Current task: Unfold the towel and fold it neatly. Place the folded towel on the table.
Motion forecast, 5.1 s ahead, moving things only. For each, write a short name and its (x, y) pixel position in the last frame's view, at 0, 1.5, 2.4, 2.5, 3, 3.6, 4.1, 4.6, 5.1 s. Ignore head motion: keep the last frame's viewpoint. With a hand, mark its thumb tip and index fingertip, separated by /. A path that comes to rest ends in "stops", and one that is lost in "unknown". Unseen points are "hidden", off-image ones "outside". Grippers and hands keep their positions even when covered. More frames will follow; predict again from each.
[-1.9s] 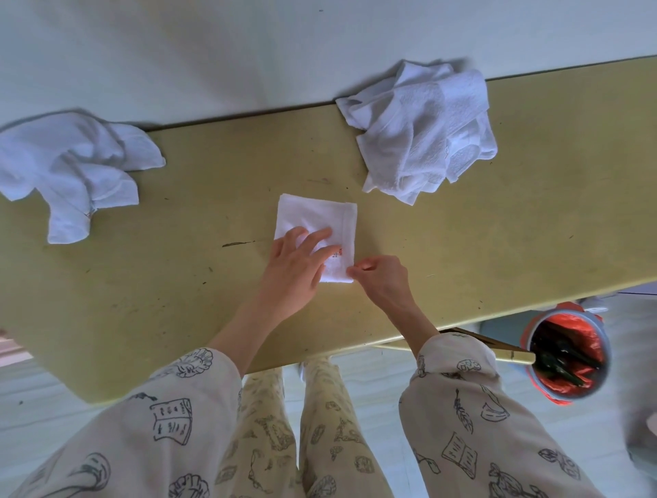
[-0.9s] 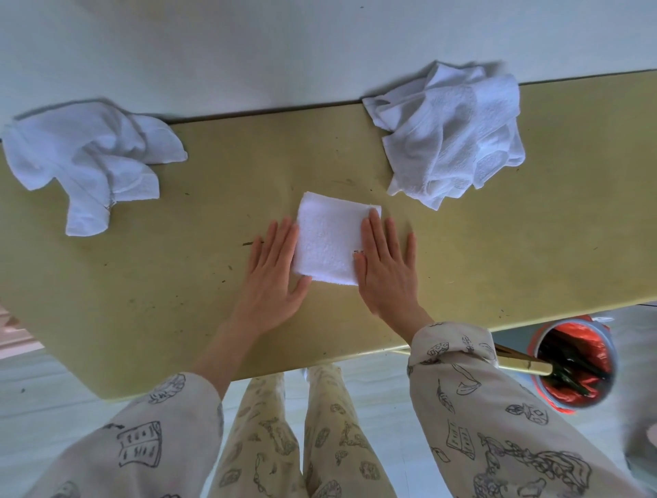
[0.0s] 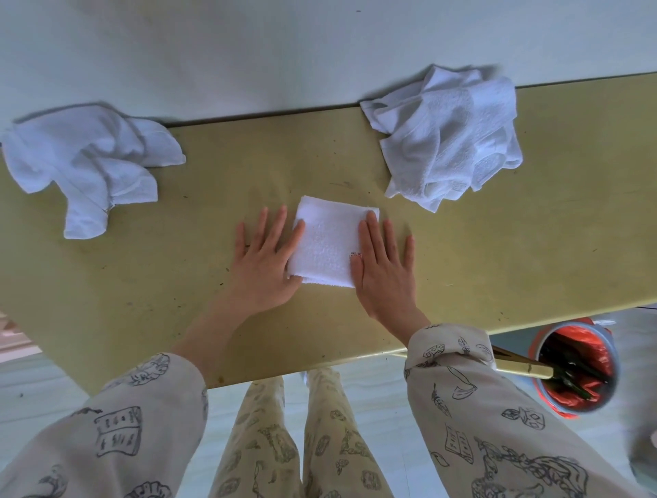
white towel with small label: (333, 242) (335, 238) (318, 261) (289, 302) outside hidden hidden hidden hidden
left hand: (301, 268)/(300, 216) (303, 273)/(307, 274) (294, 272)/(286, 271) (265, 298)/(250, 297) outside unknown
right hand: (358, 255)/(367, 224) (349, 297)/(348, 282) (341, 258)/(355, 208) (307, 269)/(309, 197) outside unknown

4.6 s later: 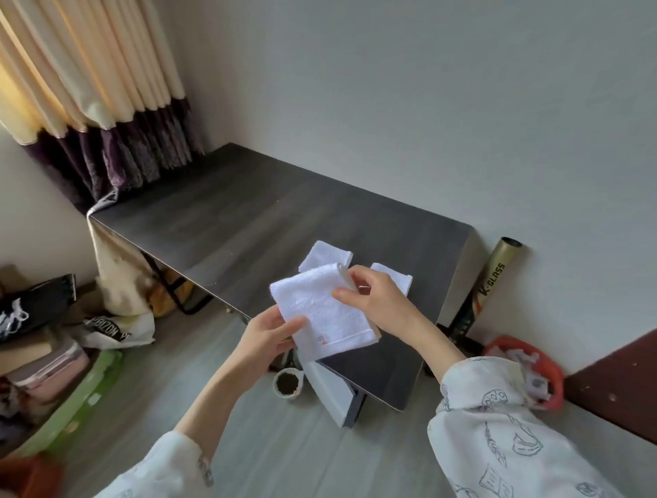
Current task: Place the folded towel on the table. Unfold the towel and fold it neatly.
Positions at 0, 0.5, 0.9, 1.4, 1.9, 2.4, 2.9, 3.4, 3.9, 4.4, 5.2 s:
white towel with small label: (322, 310) (320, 264) (325, 257) (326, 260) (326, 262) (323, 256) (323, 256) hidden hidden hidden hidden
left hand: (308, 318)/(313, 311) (305, 249)/(309, 254) (312, 246)/(315, 249) (315, 247)/(317, 249) (313, 251)/(310, 252) (304, 242)/(308, 239) (378, 301)/(385, 305) unknown
right hand: (331, 289)/(341, 295) (334, 253)/(339, 254) (342, 254)/(342, 254) (346, 253)/(345, 261) (344, 255)/(345, 262) (362, 256)/(366, 261) (423, 378)/(429, 380) unknown

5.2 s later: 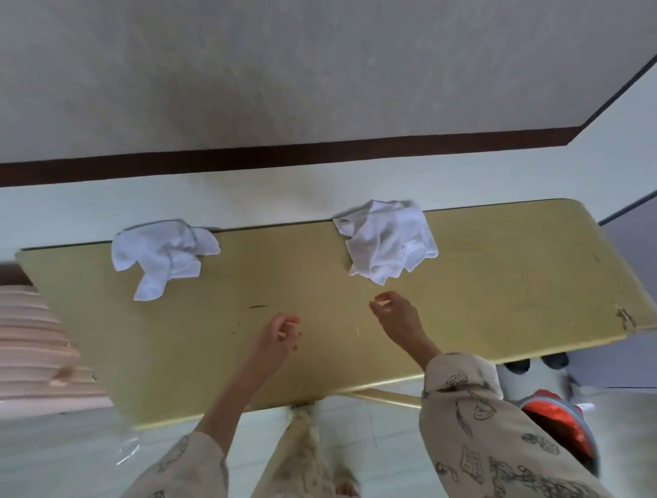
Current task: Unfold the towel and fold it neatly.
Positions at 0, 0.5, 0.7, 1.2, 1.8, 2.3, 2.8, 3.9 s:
plain white towel: (387, 243) (383, 236) (373, 241) (376, 271) (291, 222) (297, 265) (309, 323) (309, 321)
left hand: (293, 324)/(300, 324) (292, 299)/(296, 295) (311, 270)/(309, 246) (330, 219)/(333, 220) (227, 161)/(225, 166) (239, 302)/(242, 300) (253, 332)/(254, 334) (247, 313)/(247, 315)
right hand: (370, 303)/(375, 300) (369, 257)/(370, 260) (370, 232)/(366, 236) (356, 228)/(359, 226) (366, 165)/(366, 180) (363, 267)/(356, 266) (365, 303)/(363, 308) (351, 276)/(351, 277)

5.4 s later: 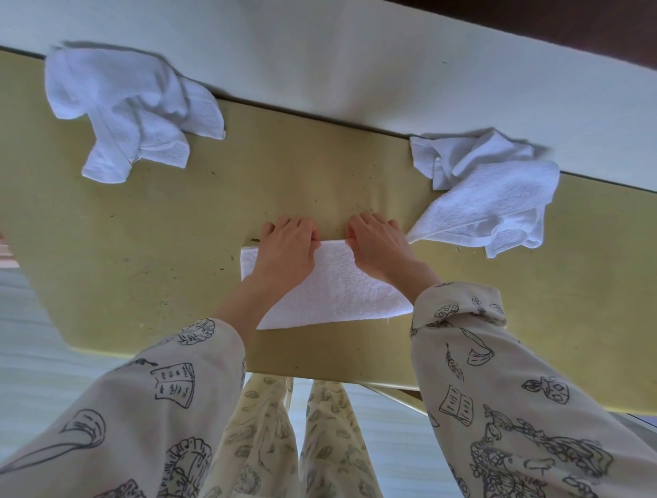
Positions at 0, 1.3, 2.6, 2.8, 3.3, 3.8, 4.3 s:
plain white towel: (328, 282) (322, 280) (320, 272) (317, 266) (355, 270) stops
left hand: (309, 233)/(312, 233) (264, 260)/(257, 227) (249, 240)/(244, 248) (235, 225)/(232, 226) (365, 237)/(359, 239) (392, 245)/(385, 241) (390, 256)/(391, 249)
right hand: (350, 231)/(350, 232) (348, 274)/(357, 238) (320, 282)/(328, 248) (320, 279)/(331, 244) (396, 271)/(383, 264) (396, 278)/(386, 272) (393, 286)/(384, 282)

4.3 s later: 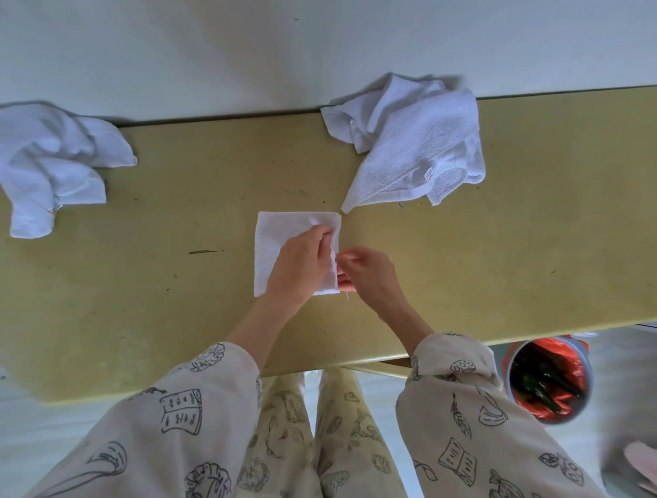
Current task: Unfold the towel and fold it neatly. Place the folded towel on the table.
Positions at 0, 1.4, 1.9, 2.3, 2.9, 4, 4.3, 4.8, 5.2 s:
plain white towel: (296, 252) (299, 256) (303, 255) (304, 256) (298, 256) (156, 345) outside hidden hidden
left hand: (326, 231)/(330, 224) (283, 293)/(283, 294) (288, 257)/(281, 221) (289, 263)/(277, 219) (259, 253)/(233, 255) (97, 337)/(25, 373) outside unknown
right hand: (341, 260)/(333, 259) (338, 273)/(334, 277) (317, 266)/(327, 232) (314, 266)/(326, 232) (343, 263)/(334, 242) (161, 282)/(188, 259) unknown

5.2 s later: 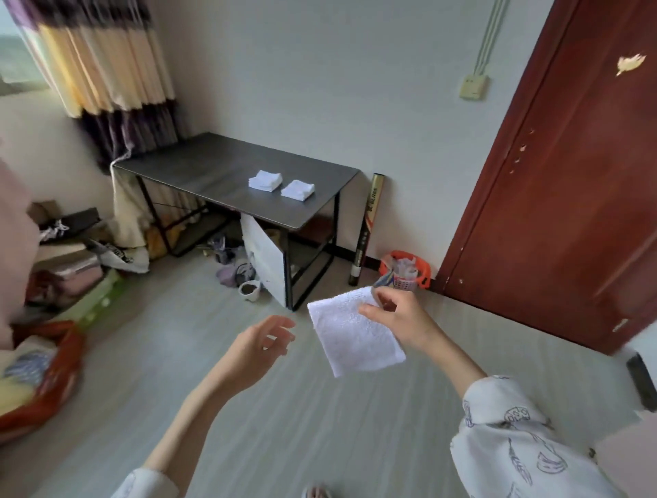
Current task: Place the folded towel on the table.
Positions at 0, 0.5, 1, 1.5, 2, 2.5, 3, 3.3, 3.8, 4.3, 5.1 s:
plain white towel: (353, 332) (255, 197) (234, 158) (271, 162) (293, 181) (296, 190) (297, 189) (297, 188) (297, 185) (297, 185) hidden
left hand: (284, 334)/(295, 328) (218, 208)/(220, 203) (225, 157)/(231, 159) (265, 157)/(269, 158) (287, 172)/(288, 177) (292, 182)/(291, 187) (292, 181)/(289, 184) (289, 185)/(289, 183) (289, 186)/(293, 181) (294, 189)/(300, 187) (383, 266)/(404, 274)
right hand: (357, 307)/(385, 314) (255, 182)/(269, 191) (237, 150)/(244, 148) (279, 152)/(281, 156) (303, 177)/(304, 181) (308, 186)/(310, 190) (310, 185)/(312, 188) (309, 186)/(313, 187) (309, 184)/(314, 184) (304, 198)/(312, 193) (391, 303)/(410, 306)

